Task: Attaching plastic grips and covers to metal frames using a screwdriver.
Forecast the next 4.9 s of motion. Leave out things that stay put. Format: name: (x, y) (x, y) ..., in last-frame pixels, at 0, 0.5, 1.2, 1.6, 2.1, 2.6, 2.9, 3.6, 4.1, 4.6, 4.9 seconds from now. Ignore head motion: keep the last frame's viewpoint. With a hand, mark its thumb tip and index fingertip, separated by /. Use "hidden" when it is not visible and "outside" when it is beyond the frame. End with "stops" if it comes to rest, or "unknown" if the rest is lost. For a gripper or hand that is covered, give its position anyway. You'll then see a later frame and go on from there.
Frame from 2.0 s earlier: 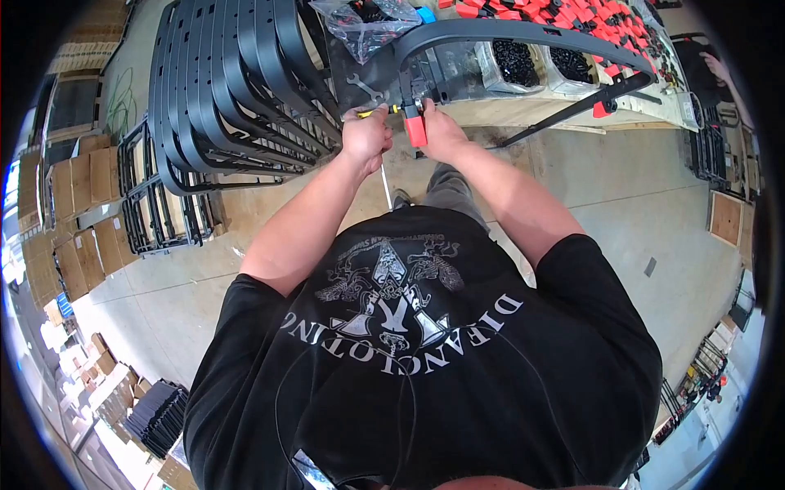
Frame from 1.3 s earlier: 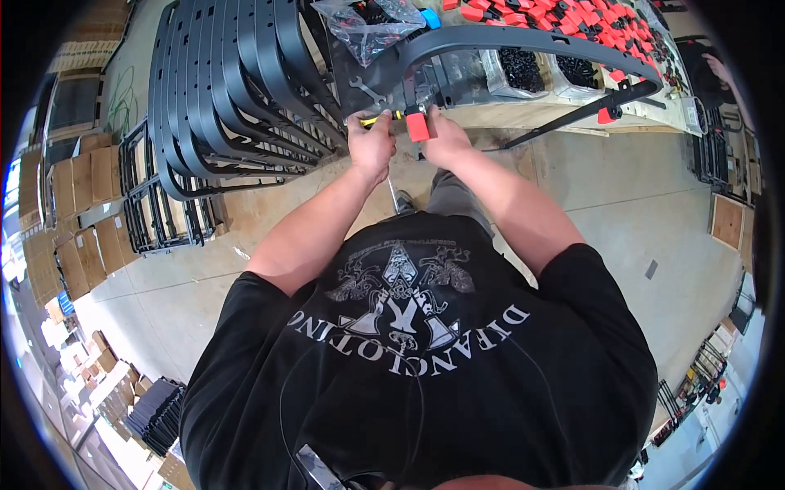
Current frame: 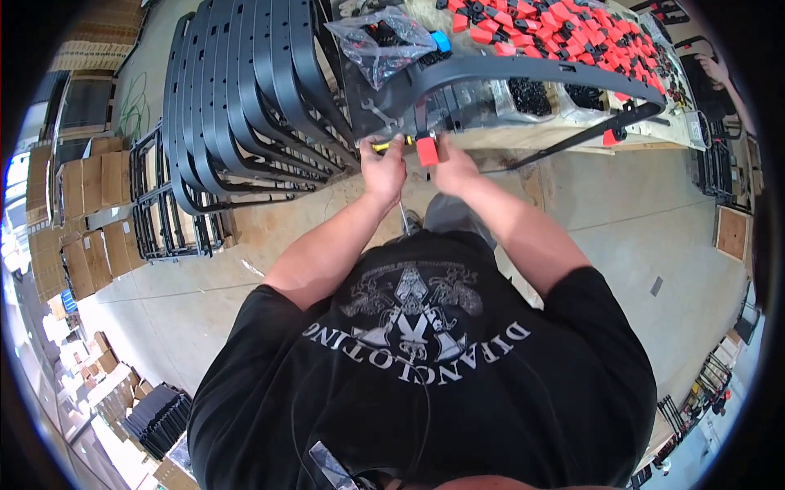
yellow and black T-handle screwdriver: (388, 146) (390, 147) (388, 146) (388, 147) (388, 147) (387, 147) (387, 145) (390, 150) (392, 149) (375, 149) (403, 173)
metal ratchet wrench: (439, 142) (450, 190) (445, 189) (447, 192) (446, 185) (438, 168) (435, 169) (438, 177) (438, 171) (526, 191) (546, 203)
left hand: (401, 137)/(385, 140) (401, 140)/(385, 143) (401, 136)/(387, 140) (400, 138)/(386, 142) (400, 140)/(386, 143) (401, 138)/(387, 141) (399, 137)/(385, 138) (405, 152)/(383, 149) (419, 164)/(414, 165) (405, 141)/(401, 153) (408, 181)/(403, 183)
right hand: (432, 155)/(436, 155) (434, 172)/(435, 181) (430, 176)/(434, 175) (432, 177)/(435, 177) (431, 178)/(438, 175) (432, 174)/(444, 163) (429, 179)/(443, 162) (431, 190)/(448, 165) (428, 183)/(443, 167) (516, 192)/(514, 193) (538, 204)/(541, 198)

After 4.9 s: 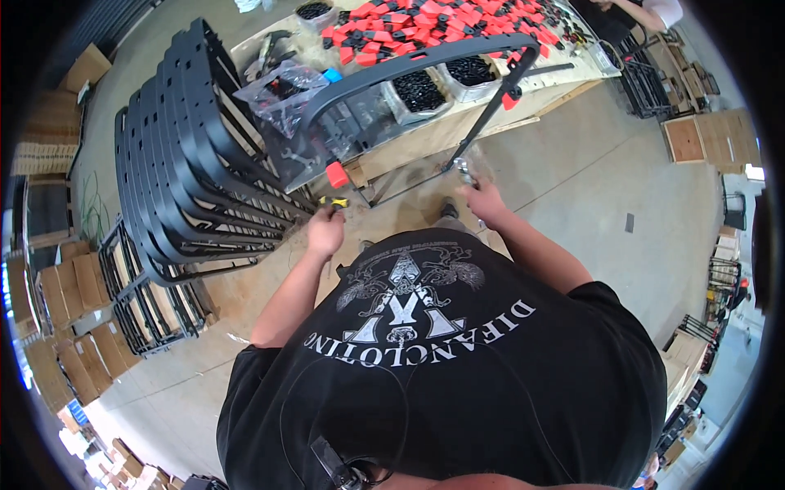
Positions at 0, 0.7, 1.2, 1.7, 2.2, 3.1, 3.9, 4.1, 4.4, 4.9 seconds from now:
yellow and black T-handle screwdriver: (332, 203) (551, 109) (544, 87) (545, 91) (544, 89) (540, 86) stops
metal ratchet wrench: (470, 184) (517, 109) (528, 122) (538, 122) (541, 117) (523, 89) (537, 124) (535, 118) (533, 118) (526, 122)
left hand: (339, 208)/(336, 212) (503, 118)/(495, 111) (509, 106)/(486, 98) (515, 115)/(509, 118) (520, 120)/(514, 124) (523, 120)/(522, 126) (521, 122)/(514, 128) (518, 116)/(511, 123) (517, 121)/(506, 128) (514, 126)/(491, 123)
right hand: (462, 187)/(465, 181) (518, 122)/(508, 121) (526, 83)/(516, 87) (519, 84)/(513, 97) (515, 85)/(515, 101) (512, 88)/(513, 97) (512, 91)/(515, 100) (512, 90)/(516, 98) (511, 91)/(515, 98) (511, 117)/(513, 121)

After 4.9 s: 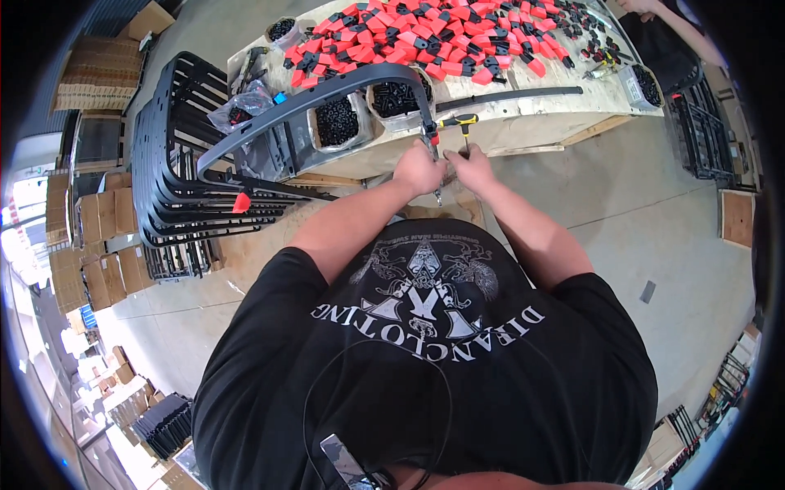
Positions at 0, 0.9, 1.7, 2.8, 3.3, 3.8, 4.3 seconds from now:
yellow and black T-handle screwdriver: (464, 125) (469, 120) (305, 138) stops
metal ratchet wrench: (433, 165) (292, 146) (299, 144) stops
left hand: (442, 164)/(420, 157) (306, 154)/(293, 149) (264, 249)/(264, 246) (264, 196)/(265, 193) (265, 194)/(265, 193) (271, 202)/(267, 202) (280, 197)/(266, 183)
right hand: (448, 152)/(461, 155) (449, 126)/(475, 109) (299, 160)/(306, 153) (438, 134)/(457, 136) (441, 131)/(457, 133) (445, 129)/(460, 134) (440, 130)/(451, 144)

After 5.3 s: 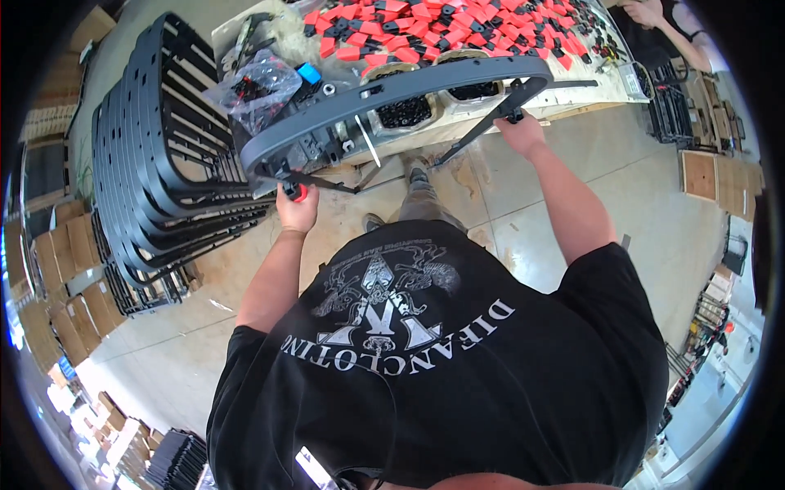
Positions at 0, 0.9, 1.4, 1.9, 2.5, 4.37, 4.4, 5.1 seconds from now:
black metal frame with red grips: (386, 91) (410, 87) (408, 93) (410, 93) (410, 105) (269, 137) (269, 137) (366, 104)
left hand: (312, 186)/(298, 170) (309, 191)/(291, 174) (309, 192)/(294, 175) (310, 194)/(296, 176) (312, 196)/(301, 192) (326, 176)/(305, 164) (326, 175)/(305, 164) (313, 191)/(292, 187)
right hand: (498, 121)/(509, 121) (496, 120)/(508, 113) (508, 122)/(503, 128) (520, 120)/(518, 136) (507, 140)/(519, 141) (391, 107)/(376, 78) (388, 105)/(373, 77) (362, 58)/(364, 50)

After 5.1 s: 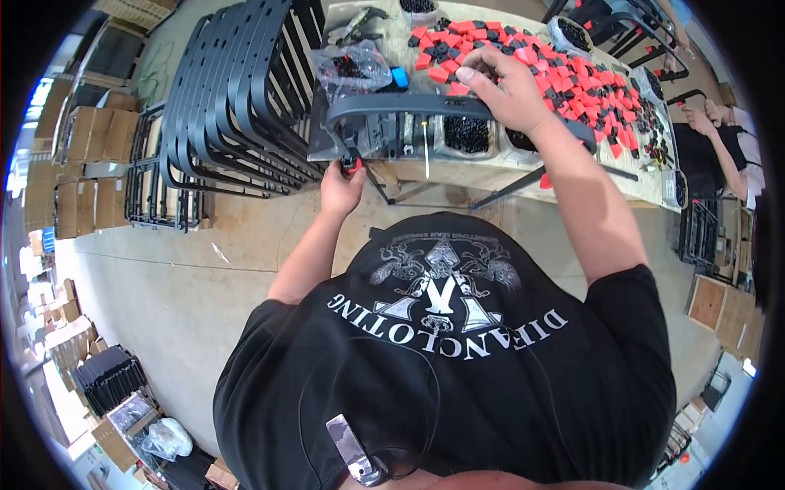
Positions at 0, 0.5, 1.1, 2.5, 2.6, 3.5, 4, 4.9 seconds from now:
black metal frame with red grips: (454, 105) (456, 109) (449, 123) (491, 107) (496, 107) (490, 109) (475, 107) (478, 107)
metal ratchet wrench: (408, 129) (408, 129) (408, 129) (408, 129) (408, 129) (440, 163) (470, 198) (517, 52)
left hand: (364, 174)/(347, 164) (329, 66)/(324, 63) (359, 76)/(372, 67) (444, 102)/(439, 85) (445, 101)/(440, 84) (451, 100)/(453, 90) (455, 98)/(461, 87) (454, 102)/(450, 92)
right hand: (460, 75)/(462, 71) (524, 81)/(535, 85) (530, 86)/(540, 88) (529, 77)/(533, 74) (535, 78)/(539, 74) (395, 127)/(399, 130) (473, 239)/(465, 226) (500, 107)/(522, 73)

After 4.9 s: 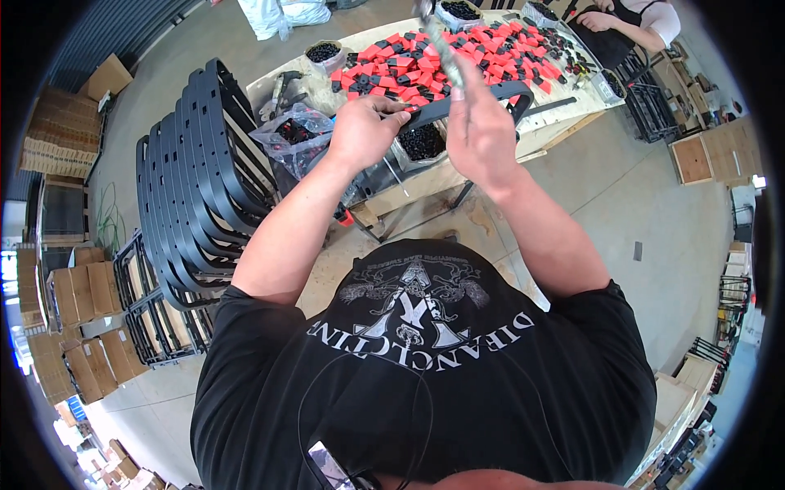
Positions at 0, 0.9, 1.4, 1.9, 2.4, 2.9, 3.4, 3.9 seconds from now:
black metal frame with red grips: (427, 113) (415, 117) (423, 114) (414, 118) (413, 118) (435, 108) (439, 115) (488, 174)
metal ratchet wrench: (443, 51) (430, 59) (395, 120) (420, 89) (462, 152) (378, 168) (387, 162) (404, 151)
small red plastic insert: (410, 110) (409, 115) (409, 115) (409, 115) (409, 115) (410, 119) (410, 123) (443, 182)
left hand: (407, 118)/(398, 111) (363, 94)/(355, 86) (368, 92)/(358, 85) (367, 92)/(356, 84) (382, 91)/(376, 88) (409, 100)/(397, 103) (394, 117)/(387, 107) (361, 177)/(351, 166)
right hand: (450, 102)/(453, 66) (452, 118)/(453, 77) (420, 155)/(409, 124) (435, 132)/(428, 97) (464, 188)/(467, 160) (381, 179)/(392, 169) (481, 237)/(484, 233) (536, 164)/(547, 166)

